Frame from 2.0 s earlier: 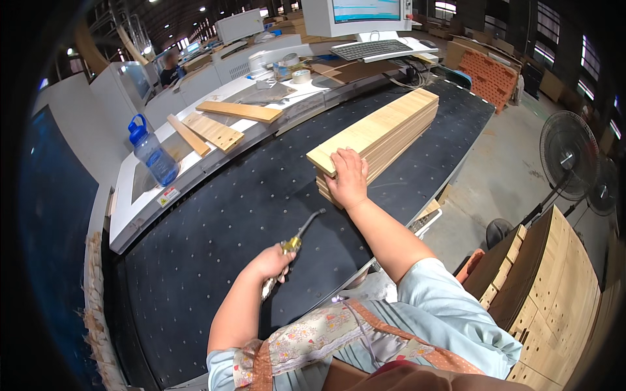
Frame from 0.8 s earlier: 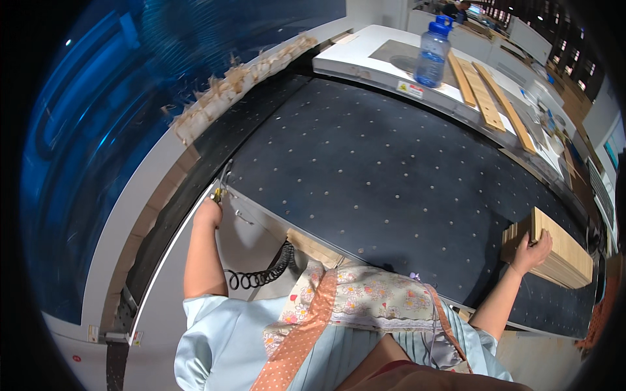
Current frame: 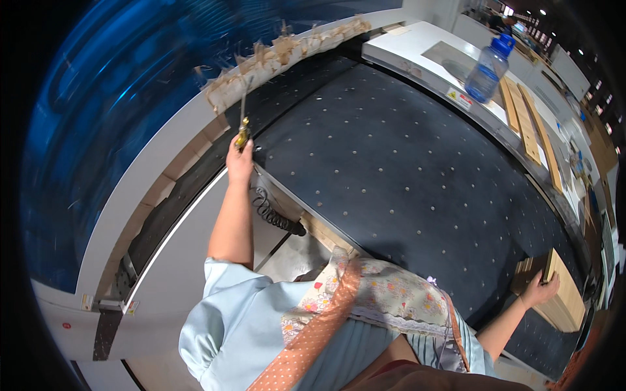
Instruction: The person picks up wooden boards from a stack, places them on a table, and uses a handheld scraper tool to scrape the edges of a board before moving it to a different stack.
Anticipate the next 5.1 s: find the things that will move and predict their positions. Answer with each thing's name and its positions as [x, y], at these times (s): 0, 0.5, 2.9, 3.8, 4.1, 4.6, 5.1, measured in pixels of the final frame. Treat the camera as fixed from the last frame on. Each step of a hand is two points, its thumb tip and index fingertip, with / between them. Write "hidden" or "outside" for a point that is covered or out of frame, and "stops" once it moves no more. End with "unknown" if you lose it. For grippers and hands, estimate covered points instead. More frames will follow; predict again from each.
brass air blow gun with long nozzle (scraper tool): [243, 135] [252, 152] [227, 200] [242, 151] stops
left hand: [249, 141]/[242, 134] [260, 157]/[252, 147] [236, 203]/[243, 209] [251, 156]/[245, 151] [298, 191]/[290, 173] [332, 187]/[332, 171] [330, 184]/[330, 172]
right hand: [544, 271]/[556, 271] [542, 267]/[550, 272] [545, 271]/[559, 272] [545, 277]/[558, 273] [541, 281]/[554, 277] [536, 280]/[550, 273] [523, 269]/[536, 266]

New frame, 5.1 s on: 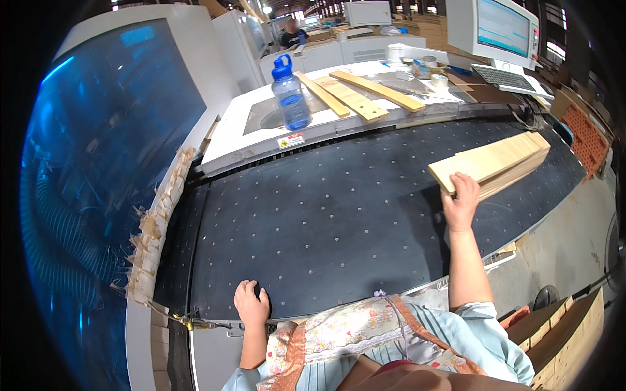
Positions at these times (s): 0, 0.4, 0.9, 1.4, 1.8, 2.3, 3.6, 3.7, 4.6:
plain wooden board: [494, 157] [490, 159] [479, 167] [452, 195] [426, 196] [425, 205] [405, 248] [407, 246] [314, 179]
wooden board with drilled holes: hidden hidden hidden hidden hidden hidden [319, 149] [316, 151] [298, 237]
left hand: [261, 291]/[253, 283] [258, 291]/[251, 283] [257, 289]/[250, 281] [328, 219]/[345, 216] [316, 228]/[338, 246] [319, 227]/[334, 231] [294, 187]/[284, 174] [286, 179]/[274, 168] [255, 278]/[241, 264]
right hand: [447, 191]/[453, 177] [466, 190]/[469, 169] [447, 198]/[449, 182] [386, 235]/[393, 225] [440, 217]/[456, 205] [429, 205]/[420, 199] [452, 256]/[444, 244] [455, 255]/[447, 244] [336, 169]/[336, 170]

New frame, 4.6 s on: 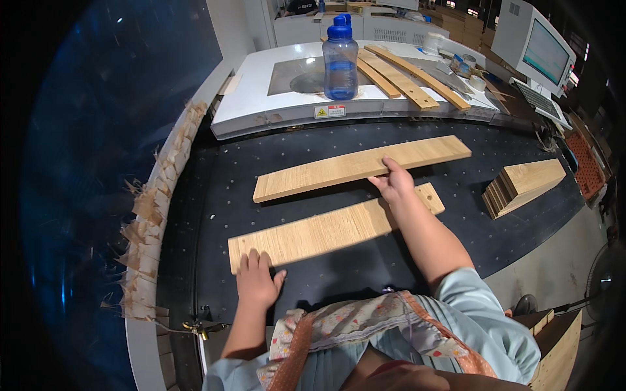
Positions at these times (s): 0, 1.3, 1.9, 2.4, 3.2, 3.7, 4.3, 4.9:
plain wooden board: [364, 164] [294, 136] [288, 137] [283, 137] [239, 147] stops
wooden board with drilled holes: [337, 229] [356, 234] [356, 234] [356, 234] [356, 234] [358, 232] [333, 178] [331, 150]
left hand: [280, 273]/[263, 255] [300, 145]/[295, 144] [280, 147]/[269, 142] [273, 143]/[265, 140] [315, 191]/[306, 170] [343, 259]/[344, 229] [315, 305]/[297, 290] [225, 335]/[205, 339]
right hand: [384, 155]/[379, 155] [461, 259]/[467, 248] [458, 263]/[465, 253] [454, 258]/[461, 250] [445, 258]/[451, 250] [423, 249]/[424, 234] [353, 178]/[347, 172] [357, 149]/[351, 147]

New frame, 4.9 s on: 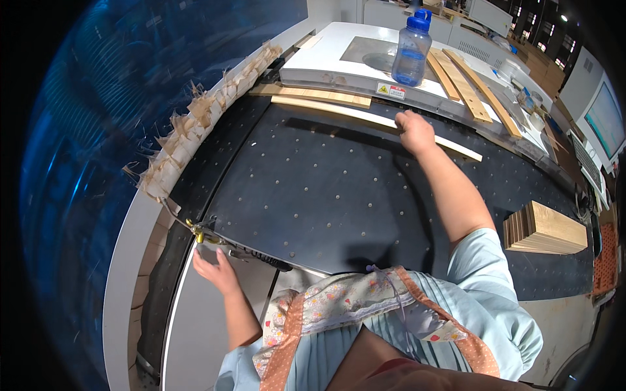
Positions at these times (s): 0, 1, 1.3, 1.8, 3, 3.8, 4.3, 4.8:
brass air blow gun with long nozzle (scraper tool): [199, 233] [300, 269] [289, 252] [279, 190] [265, 174] [262, 174] [264, 172] [263, 158]
wooden board with drilled holes: [381, 121] [393, 117] [369, 149] stops
left hand: [219, 249]/[199, 245] [294, 276]/[281, 271] [285, 261]/[273, 257] [277, 199]/[264, 200] [263, 181]/[253, 187] [261, 181]/[250, 186] [260, 180]/[251, 185] [261, 166]/[251, 173]
right hand: [405, 129]/[400, 126] [411, 133]/[417, 123] [387, 154]/[389, 143] [389, 145]/[384, 134] [387, 151]/[386, 136] [390, 148]/[385, 136] [390, 149]/[386, 137] [386, 152]/[386, 136]

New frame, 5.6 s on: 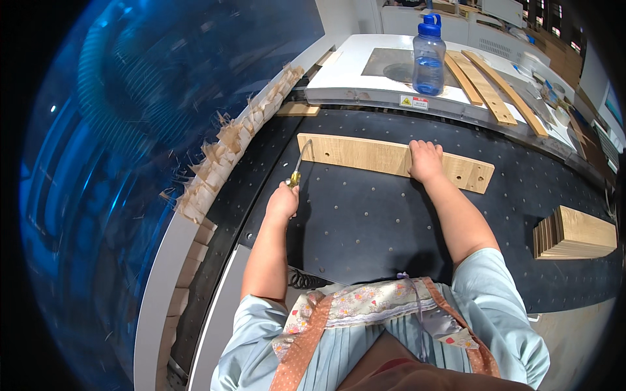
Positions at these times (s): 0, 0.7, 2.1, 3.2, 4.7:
brass air blow gun with long nozzle (scraper tool): [294, 179] [341, 228] [344, 207] [342, 194] [355, 210]
wooden board with drilled holes: [397, 159] [376, 141] [457, 155] stops
left hand: [296, 185]/[286, 191] [342, 238]/[335, 240] [345, 217]/[330, 218] [342, 204]/[327, 206] [354, 220]/[339, 219]
right hand: [413, 165]/[413, 150] [384, 145]/[389, 137] [449, 161]/[450, 153] stops

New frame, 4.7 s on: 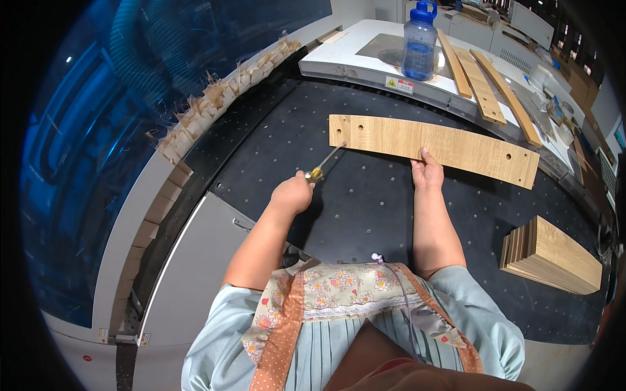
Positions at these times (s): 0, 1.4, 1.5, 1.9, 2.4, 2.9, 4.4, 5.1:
brass air blow gun with long nozzle (scraper tool): [315, 174] [307, 167] [293, 165] [210, 175] [212, 183] [207, 196] hidden hidden
wooden board with drilled holes: [434, 145] [438, 142] [440, 141] [449, 73] [422, 54] [449, 63] outside outside
left hand: [311, 183]/[299, 181] [304, 174]/[292, 175] [290, 173]/[278, 172] [216, 179]/[211, 176] [216, 188]/[210, 183] [215, 211]/[205, 206] [398, 283]/[422, 285] [400, 280]/[424, 278]
right hand: [422, 148]/[428, 141] [429, 148]/[434, 141] [431, 146]/[438, 139] [443, 83]/[451, 77] [414, 65]/[423, 57] [444, 79]/[453, 73] outside outside

